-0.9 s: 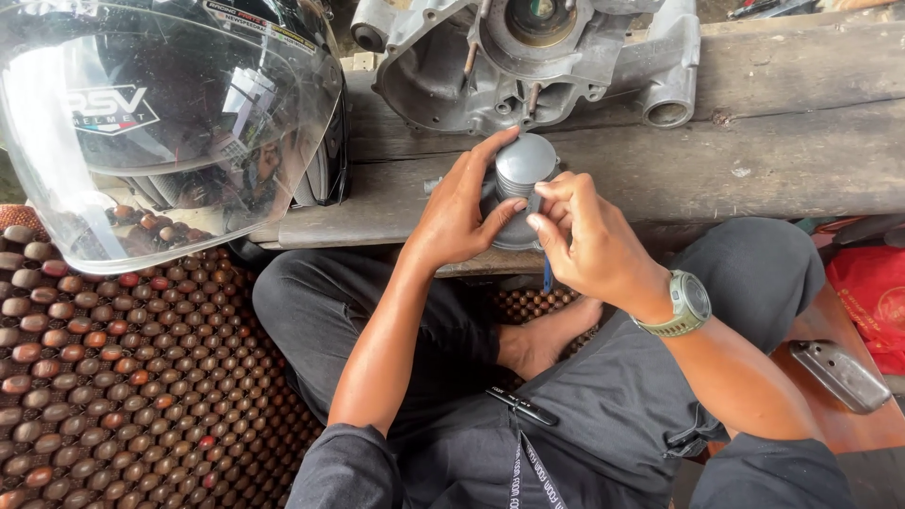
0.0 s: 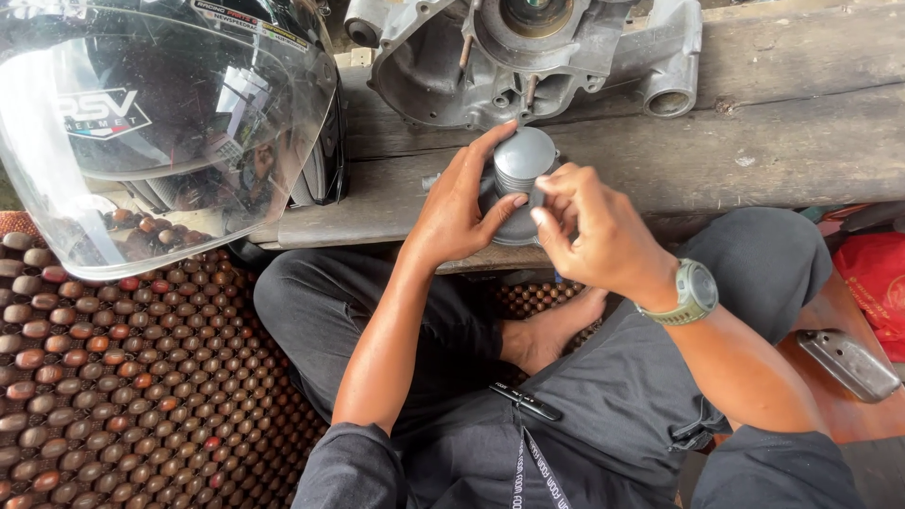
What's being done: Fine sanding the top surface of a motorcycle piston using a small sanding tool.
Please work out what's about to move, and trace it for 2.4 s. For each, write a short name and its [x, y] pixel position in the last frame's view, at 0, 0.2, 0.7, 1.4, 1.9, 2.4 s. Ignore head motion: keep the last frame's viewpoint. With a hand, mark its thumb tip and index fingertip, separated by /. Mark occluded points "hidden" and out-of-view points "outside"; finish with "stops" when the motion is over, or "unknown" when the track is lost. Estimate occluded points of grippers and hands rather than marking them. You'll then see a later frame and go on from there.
small dark gray sanding tool: [537, 197] [568, 162] [543, 188] [562, 165] [547, 183] [571, 160]
left hand: [526, 195]/[514, 116] [526, 196]/[514, 117] [524, 197]/[513, 119] [524, 196]/[510, 120] [524, 198]/[510, 119] [427, 292]/[403, 260]
right hand: [542, 207]/[543, 182] [572, 177]/[577, 154] [548, 197]/[548, 177] [566, 179]/[569, 157] [551, 195]/[553, 172] [571, 178]/[583, 144]

